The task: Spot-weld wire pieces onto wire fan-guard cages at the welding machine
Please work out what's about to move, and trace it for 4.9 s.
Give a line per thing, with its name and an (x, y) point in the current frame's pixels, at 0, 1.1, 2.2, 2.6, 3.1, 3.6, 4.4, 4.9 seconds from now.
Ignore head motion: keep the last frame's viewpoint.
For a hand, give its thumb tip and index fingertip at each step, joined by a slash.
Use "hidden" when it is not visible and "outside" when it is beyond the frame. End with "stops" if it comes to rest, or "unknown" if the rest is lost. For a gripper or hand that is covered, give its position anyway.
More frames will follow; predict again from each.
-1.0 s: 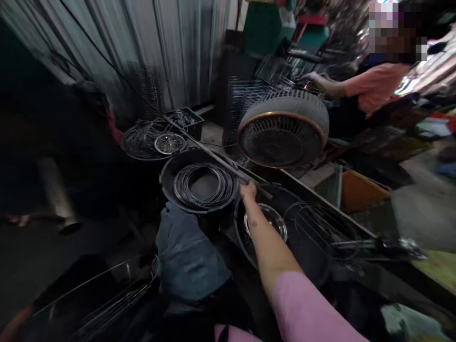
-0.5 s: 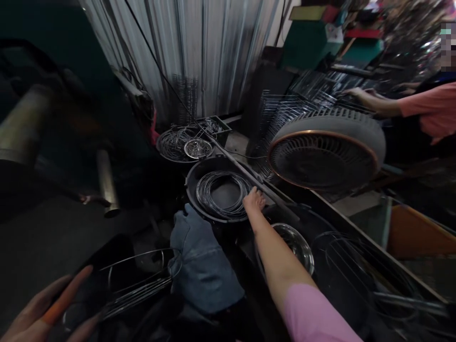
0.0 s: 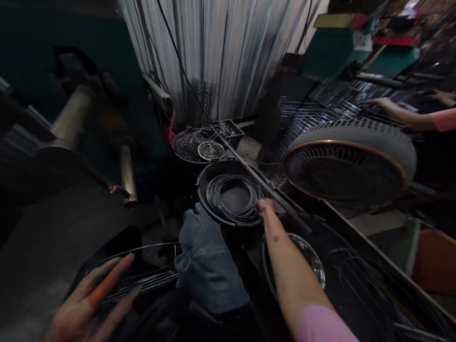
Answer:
wire guard cage: (139, 271) (139, 271) (139, 271) (139, 271) (139, 271) (117, 279) (139, 217) (141, 208)
thin wire ring: (235, 198) (258, 244) (221, 283) (165, 311) (117, 322) (97, 302) (120, 212) (121, 204)
left hand: (132, 291)/(131, 256) (227, 249)/(222, 241) (165, 301)/(175, 270) (106, 334)/(126, 284) outside/(63, 304) (75, 316)/(27, 285) (99, 237)/(100, 220) (103, 227)/(107, 209)
right hand: (262, 192)/(260, 194) (288, 245)/(290, 244) (255, 250)/(256, 229) (160, 264)/(158, 235) (100, 296)/(93, 297) (78, 274)/(68, 281) (137, 203)/(139, 206) (138, 197)/(141, 199)

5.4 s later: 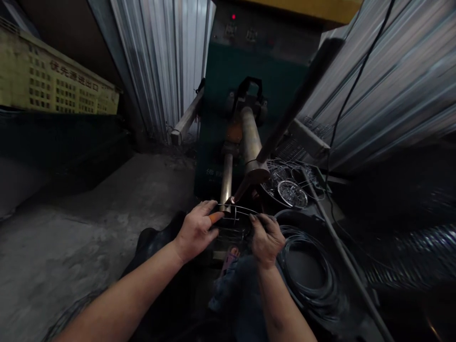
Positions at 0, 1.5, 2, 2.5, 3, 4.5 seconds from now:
wire guard cage: (234, 218) (231, 212) (231, 212) (225, 209) (232, 214) (230, 216)
left hand: (214, 226)/(223, 214) (215, 213)/(219, 206) (215, 213)/(220, 202) (242, 229)/(229, 216) (240, 229)/(229, 219) (226, 218)/(227, 220)
right hand: (252, 215)/(253, 217) (249, 206)/(250, 209) (250, 206)/(251, 209) (261, 220)/(262, 217) (260, 231)/(254, 231) (255, 236)/(250, 236)

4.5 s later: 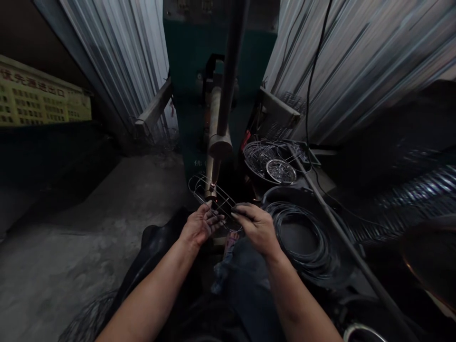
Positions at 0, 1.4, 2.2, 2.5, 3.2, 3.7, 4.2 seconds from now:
left hand: (210, 203)/(212, 205) (219, 219)/(210, 197) (219, 213)/(202, 190) (215, 216)/(200, 195) (208, 202)/(201, 193) (211, 208)/(205, 199) (207, 206)/(202, 200)
right hand: (236, 213)/(230, 214) (236, 217)/(231, 218) (227, 200)/(223, 198) (236, 223)/(233, 221) (217, 193)/(214, 194) (237, 220)/(236, 216) (228, 209)/(225, 209)

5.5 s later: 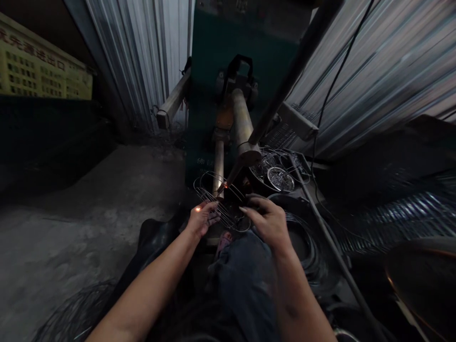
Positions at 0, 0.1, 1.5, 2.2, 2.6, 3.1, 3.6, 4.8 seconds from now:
wire guard cage: (222, 201) (224, 202) (222, 198) (222, 211) (223, 233) (224, 264) (220, 269) (219, 199)
thin wire ring: (224, 200) (226, 201) (224, 196) (225, 210) (228, 233) (228, 266) (224, 271) (222, 198)
left hand: (217, 204)/(214, 203) (216, 204)/(214, 204) (226, 220)/(221, 199) (223, 225)/(212, 195) (215, 244)/(214, 212) (216, 277)/(215, 242) (214, 280)/(213, 245) (219, 211)/(207, 189)
right hand: (243, 208)/(243, 205) (247, 218)/(248, 215) (249, 223)/(247, 222) (244, 223)/(245, 224) (248, 241)/(244, 234) (235, 260)/(235, 254) (235, 255)/(234, 254) (235, 208)/(234, 206)

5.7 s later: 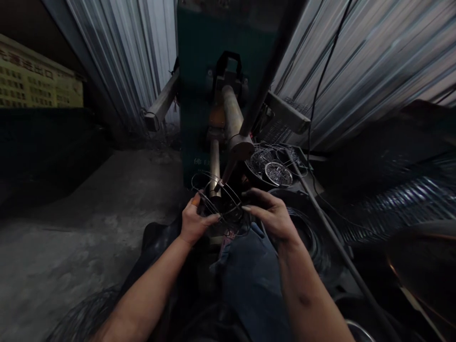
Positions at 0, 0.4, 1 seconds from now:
left hand: (218, 213)/(202, 190) (213, 204)/(202, 190) (215, 206)/(207, 194)
right hand: (242, 208)/(242, 196) (234, 198)/(234, 196) (233, 197)/(234, 195)

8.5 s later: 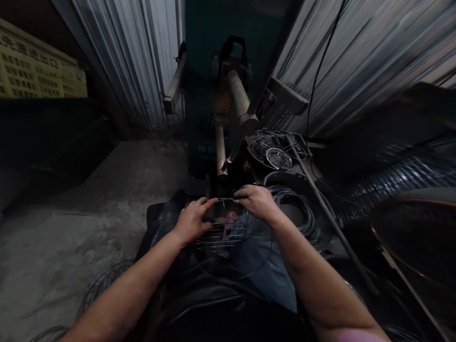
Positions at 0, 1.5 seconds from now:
wire guard cage: (221, 226) (228, 171)
thin wire ring: (234, 237) (229, 170)
left hand: (208, 222)/(216, 199) (210, 177)/(218, 172)
right hand: (236, 200)/(231, 198) (240, 166)/(240, 168)

